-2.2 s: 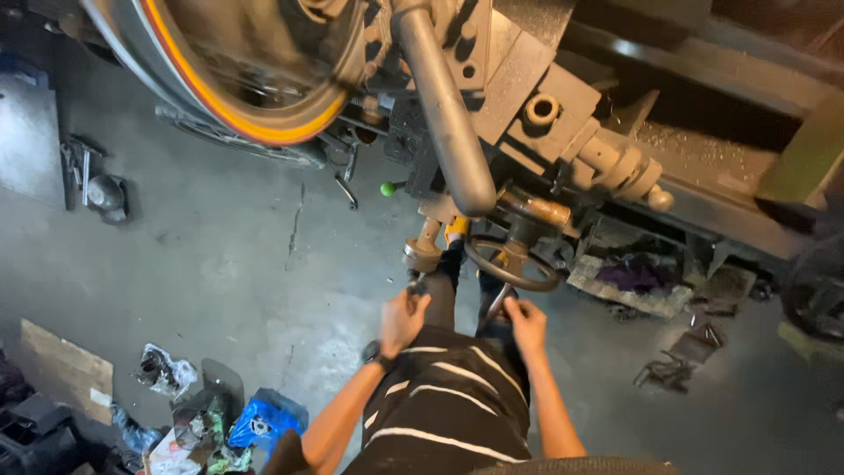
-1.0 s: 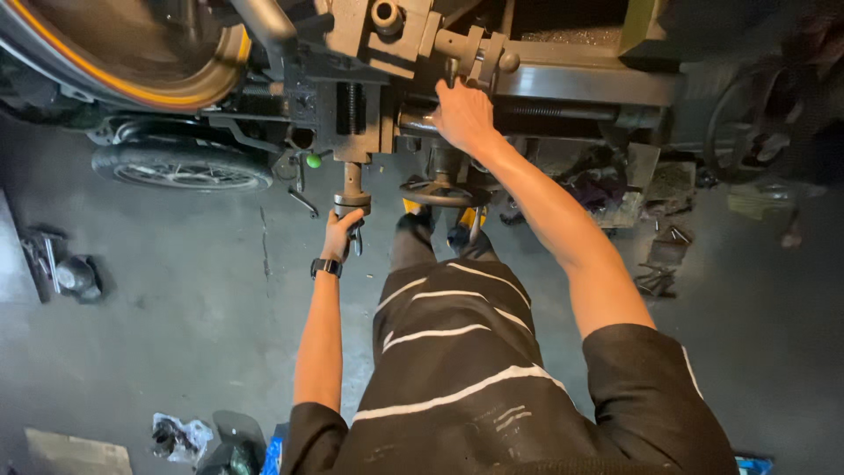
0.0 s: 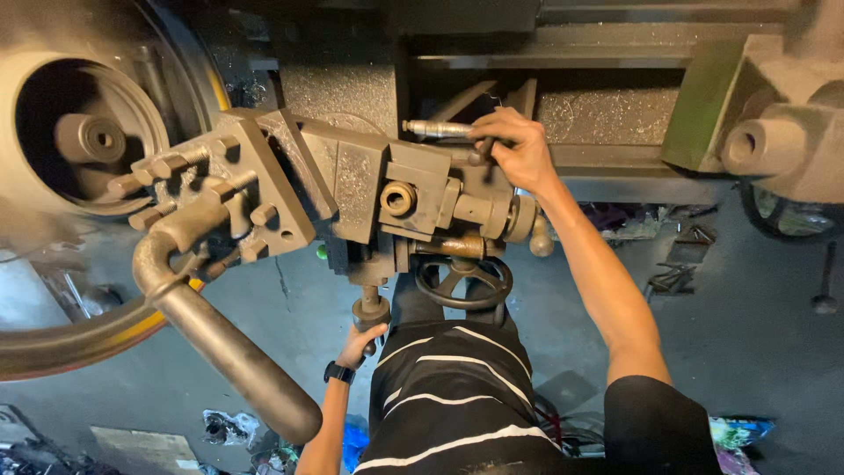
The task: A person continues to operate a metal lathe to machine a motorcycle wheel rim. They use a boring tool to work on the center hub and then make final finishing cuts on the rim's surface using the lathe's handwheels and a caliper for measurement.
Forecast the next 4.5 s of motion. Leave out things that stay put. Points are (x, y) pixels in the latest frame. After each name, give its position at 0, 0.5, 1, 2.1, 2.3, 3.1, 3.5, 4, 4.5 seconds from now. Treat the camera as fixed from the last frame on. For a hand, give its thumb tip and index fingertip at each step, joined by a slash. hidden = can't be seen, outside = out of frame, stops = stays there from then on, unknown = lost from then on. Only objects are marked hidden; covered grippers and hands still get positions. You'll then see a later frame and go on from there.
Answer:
metal T-handle wrench: (459, 132) (461, 132) (485, 76) (466, 42) (481, 42) (454, 241) hidden hidden hidden
left hand: (391, 329)/(387, 320) (388, 330)/(388, 312) (387, 329)/(387, 313) (390, 326)/(389, 319) (391, 327)/(390, 312) (394, 314)/(393, 310) (401, 316)/(397, 302) (402, 320)/(380, 309) (397, 314)/(357, 312)
right hand: (476, 146)/(474, 142) (469, 153)/(496, 81) (491, 98)/(492, 72) (477, 45)/(483, 48) (494, 51)/(506, 41) (461, 245)/(463, 231) (487, 268)/(488, 265) (532, 275)/(535, 277) (488, 278)/(518, 267)

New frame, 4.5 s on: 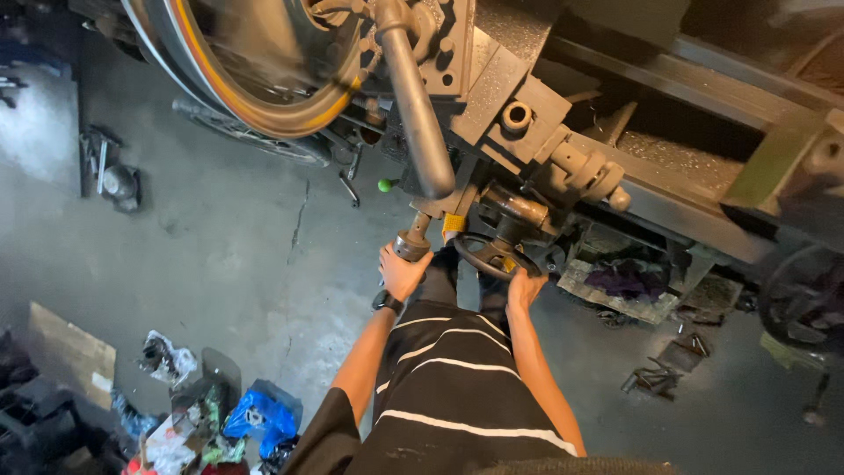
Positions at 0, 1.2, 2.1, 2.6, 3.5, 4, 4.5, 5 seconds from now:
large spoked carriage handwheel: (497, 257) (493, 259) (497, 261) (499, 264) (495, 269) (506, 272) (498, 268) (496, 266)
left hand: (435, 260)/(397, 247) (436, 288)/(397, 249) (439, 286)/(395, 250) (435, 281)/(392, 247) (508, 268)/(500, 275) (497, 263)/(486, 264) (484, 253)/(451, 248) (503, 262)/(457, 250)
right hand: (522, 270)/(550, 274) (524, 274)/(534, 273) (522, 268)/(528, 270) (513, 287)/(529, 273) (491, 278)/(516, 277) (511, 288)/(524, 275) (503, 284)/(519, 282) (489, 276)/(513, 275)

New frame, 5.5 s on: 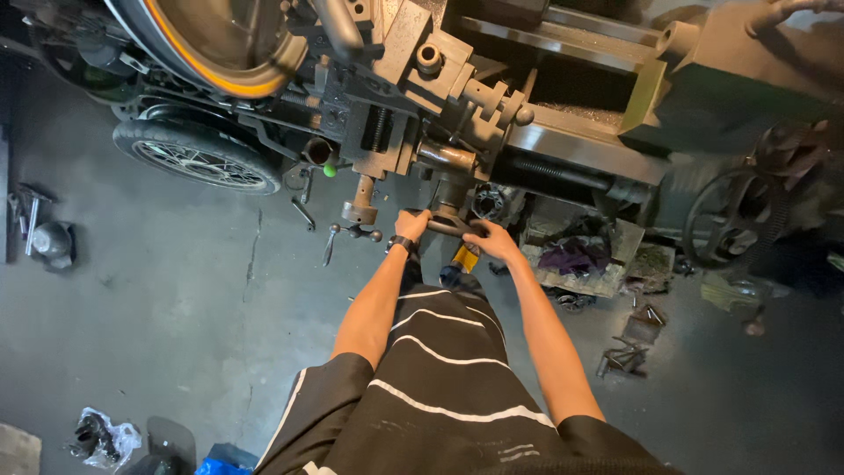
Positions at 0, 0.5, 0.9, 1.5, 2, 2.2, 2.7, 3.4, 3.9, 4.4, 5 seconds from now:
left hand: (436, 219)/(412, 220) (417, 211)/(396, 216) (455, 215)/(426, 232) (438, 217)/(427, 226) (424, 209)/(414, 220) (439, 213)/(424, 229) (445, 216)/(433, 225) (431, 210)/(421, 225) (447, 219)/(436, 227) (427, 213)/(420, 220) (447, 216)/(424, 229)
right hand: (456, 238)/(471, 226) (446, 235)/(462, 239) (435, 232)/(457, 237) (450, 240)/(474, 226) (443, 236)/(470, 234) (439, 235)/(468, 236) (432, 236)/(461, 237) (438, 236)/(458, 243) (428, 237)/(451, 233) (445, 237)/(464, 233) (426, 230)/(453, 230)

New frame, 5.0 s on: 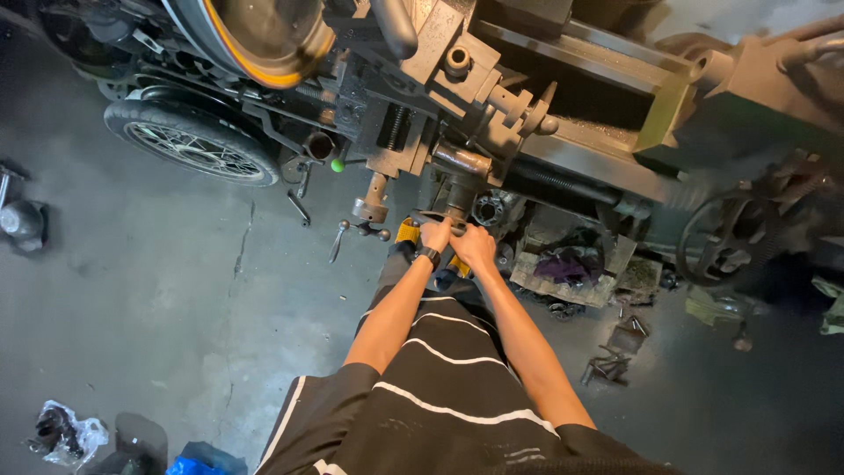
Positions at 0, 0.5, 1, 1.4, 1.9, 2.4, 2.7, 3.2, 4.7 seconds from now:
left hand: (461, 221)/(434, 233) (447, 217)/(436, 225) (443, 217)/(411, 217) (451, 220)/(410, 217) (440, 217)/(424, 220) (447, 217)/(408, 215) (440, 218)/(415, 218) (430, 211)/(419, 219) (395, 245)/(351, 215)
right hand: (439, 234)/(464, 236) (465, 245)/(491, 237) (451, 240)/(474, 241) (445, 239)/(471, 240) (453, 240)/(469, 243) (435, 235)/(464, 236) (463, 240)/(481, 229) (455, 237)/(471, 238) (463, 220)/(478, 232)

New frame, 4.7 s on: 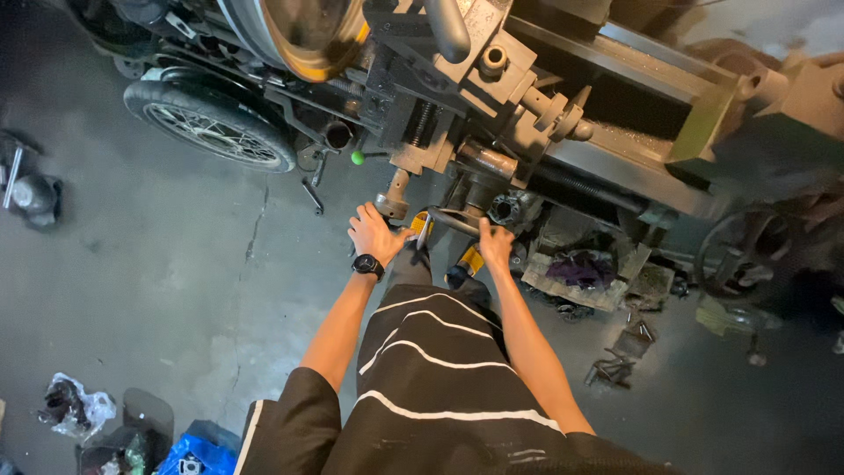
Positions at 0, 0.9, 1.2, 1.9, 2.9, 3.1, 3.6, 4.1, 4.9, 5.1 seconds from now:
left hand: (412, 241)/(370, 209) (479, 239)/(466, 215) (488, 248)/(471, 217) (499, 238)/(489, 231) (495, 252)/(474, 218) (496, 233)/(478, 217) (481, 249)/(474, 225) (487, 244)/(477, 228) (476, 244)/(458, 221) (480, 242)/(459, 224)
right hand: (482, 219)/(495, 232) (493, 231)/(498, 228) (498, 224)/(502, 232) (494, 229)/(501, 226) (495, 225)/(501, 234) (488, 226)/(493, 234) (492, 236)/(503, 235) (505, 227)/(509, 236) (496, 226)/(500, 228) (497, 224)/(500, 231)

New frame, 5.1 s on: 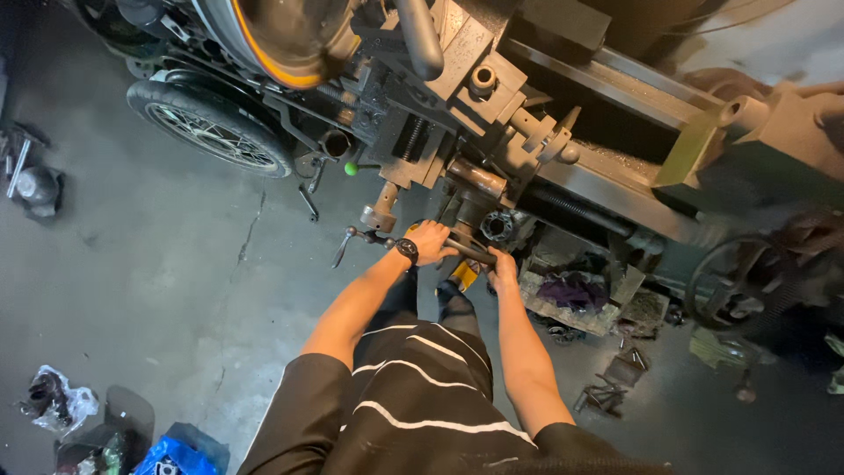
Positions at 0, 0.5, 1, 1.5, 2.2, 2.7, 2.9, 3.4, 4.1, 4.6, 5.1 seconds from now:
left hand: (467, 261)/(447, 241) (474, 265)/(461, 240) (481, 255)/(472, 248) (463, 260)/(448, 241) (483, 256)/(469, 240) (482, 274)/(473, 248) (459, 259)/(451, 236) (475, 264)/(454, 240) (486, 269)/(466, 239) (463, 260)/(447, 239) (483, 264)/(470, 241)
right hand: (486, 243)/(489, 250) (497, 238)/(495, 250) (484, 241)/(488, 244) (486, 244)/(488, 246) (489, 245)/(489, 252) (478, 252)/(486, 246) (481, 250)/(489, 250) (491, 247)/(500, 258) (481, 245)/(494, 258) (485, 251)/(494, 258) (498, 249)/(504, 262)

